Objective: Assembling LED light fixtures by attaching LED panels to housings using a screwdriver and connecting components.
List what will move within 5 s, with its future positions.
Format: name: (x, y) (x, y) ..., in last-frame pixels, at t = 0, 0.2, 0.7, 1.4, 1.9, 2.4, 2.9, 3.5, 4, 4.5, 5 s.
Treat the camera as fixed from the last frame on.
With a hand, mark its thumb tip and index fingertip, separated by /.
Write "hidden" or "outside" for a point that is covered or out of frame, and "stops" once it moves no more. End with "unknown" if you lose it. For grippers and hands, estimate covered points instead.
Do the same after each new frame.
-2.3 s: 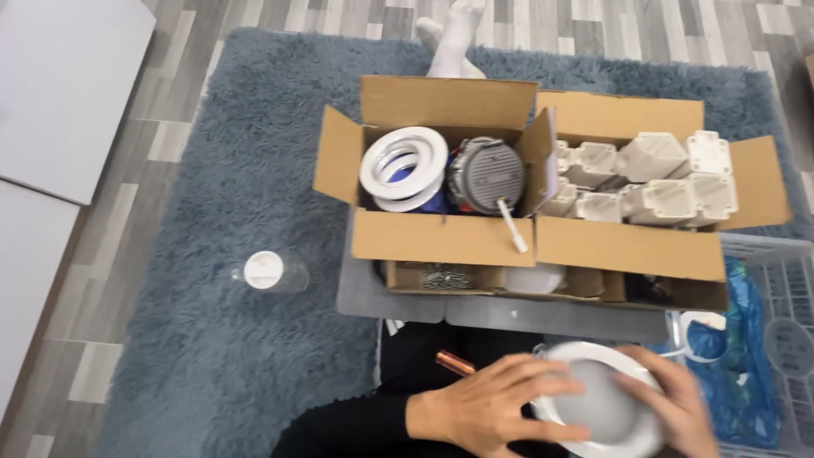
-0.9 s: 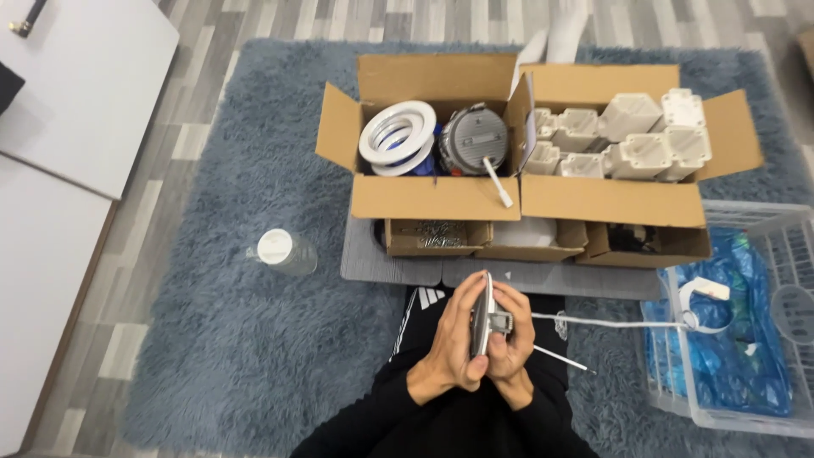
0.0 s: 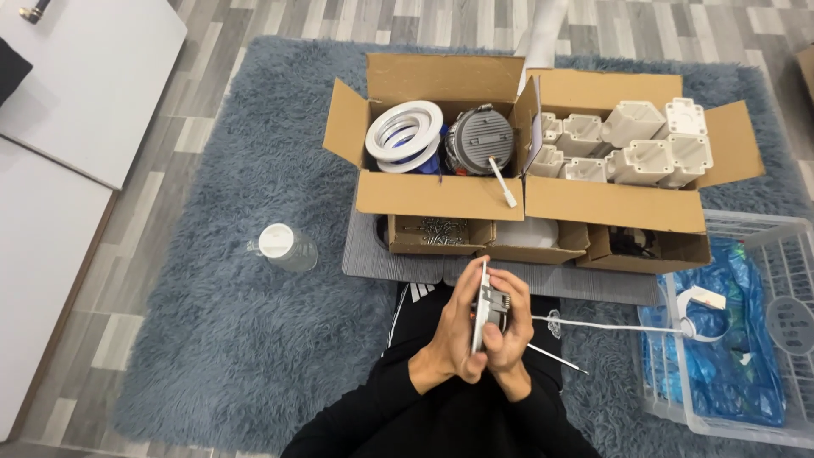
white trim ring: (480, 309) (473, 297) (462, 301) (420, 301) (435, 283) (450, 270) (453, 264) (485, 265) (410, 158) (403, 133) (403, 137)
frosted diffuser disc: hidden hidden (466, 299) (421, 302) (446, 293) (477, 293) (522, 233) stops
grey round LED housing: (495, 309) (490, 310) (489, 317) (504, 372) (469, 352) (473, 345) (473, 345) (473, 345) (473, 345) (473, 345) (474, 353)
orange-handled screwdriver: (537, 349) (537, 349) (537, 349) (537, 349) (537, 349) (537, 349) (537, 349) (537, 349) (493, 325) (493, 328) (528, 318)
left hand: (483, 349)/(482, 270) (473, 329)/(478, 263) (432, 300)/(461, 275) (390, 303)/(405, 276) (422, 303)/(433, 273) (448, 311)/(455, 278) (436, 294)/(441, 262) (452, 289)/(452, 270) (380, 167)/(383, 169) (419, 168)/(424, 151) (470, 384)/(496, 352)
right hand: (486, 322)/(488, 277) (472, 328)/(486, 280) (455, 334)/(475, 296) (494, 382)/(473, 342) (479, 354)/(469, 325) (499, 298)/(504, 283) (530, 282)/(537, 250) (513, 295)/(516, 283) (504, 338)/(503, 319) (499, 345)/(497, 328) (527, 333)/(530, 310)

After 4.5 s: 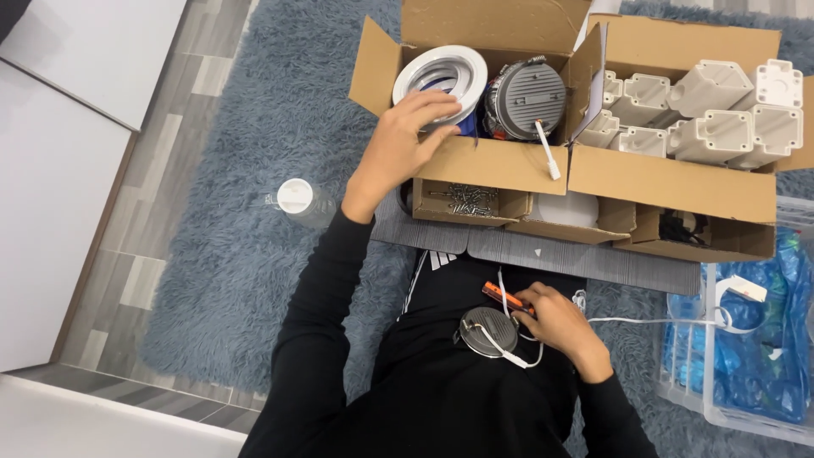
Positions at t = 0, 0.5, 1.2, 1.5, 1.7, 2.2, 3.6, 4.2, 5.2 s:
grey round LED housing: (488, 331) (495, 329) (476, 306) (473, 284) (467, 271) (471, 267) (470, 268) (453, 257) (460, 261)
orange-handled screwdriver: (516, 303) (557, 296) (630, 330) (653, 309) (648, 300) (576, 244) (597, 206) (640, 226) (606, 248)
left hand: (454, 127)/(462, 106) (487, 358)/(518, 330) (469, 293)/(494, 286) (446, 259)/(490, 263) (439, 246)/(484, 252) (444, 244)/(484, 250) (444, 243)/(482, 251) (422, 233)/(465, 233) (436, 237)/(475, 242)
right hand: (520, 320)/(520, 302) (552, 310)/(558, 287) (615, 339)/(613, 332) (654, 328)/(718, 313) (671, 327)/(747, 328) (596, 275)/(638, 272) (562, 256)/(628, 221) (610, 266)/(698, 253) (567, 301)/(634, 273)

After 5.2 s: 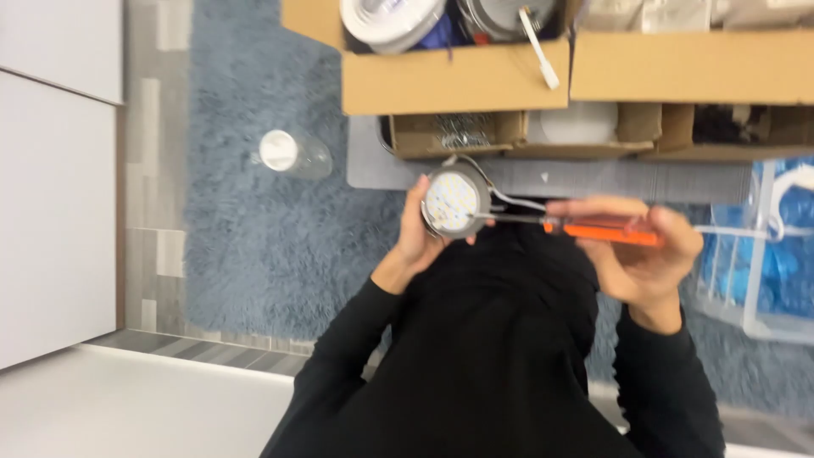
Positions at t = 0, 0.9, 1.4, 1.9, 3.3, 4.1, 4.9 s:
grey round LED housing: (454, 201) (458, 202) (459, 204) (458, 201) (461, 203) (465, 213) (421, 249)
orange-handled screwdriver: (579, 228) (602, 212) (598, 214) (577, 208) (571, 192) (658, 185) (555, 236)
left hand: (423, 177)/(473, 174) (426, 180)/(476, 176) (426, 180)/(475, 175) (426, 180)/(475, 175) (430, 181)/(475, 178) (438, 188)/(484, 183) (351, 224)/(472, 170)
right hand: (576, 243)/(658, 213) (607, 218)/(705, 189) (606, 214)/(710, 191) (585, 215)/(678, 191) (576, 193)/(657, 171) (670, 185)/(755, 130) (532, 242)/(541, 248)

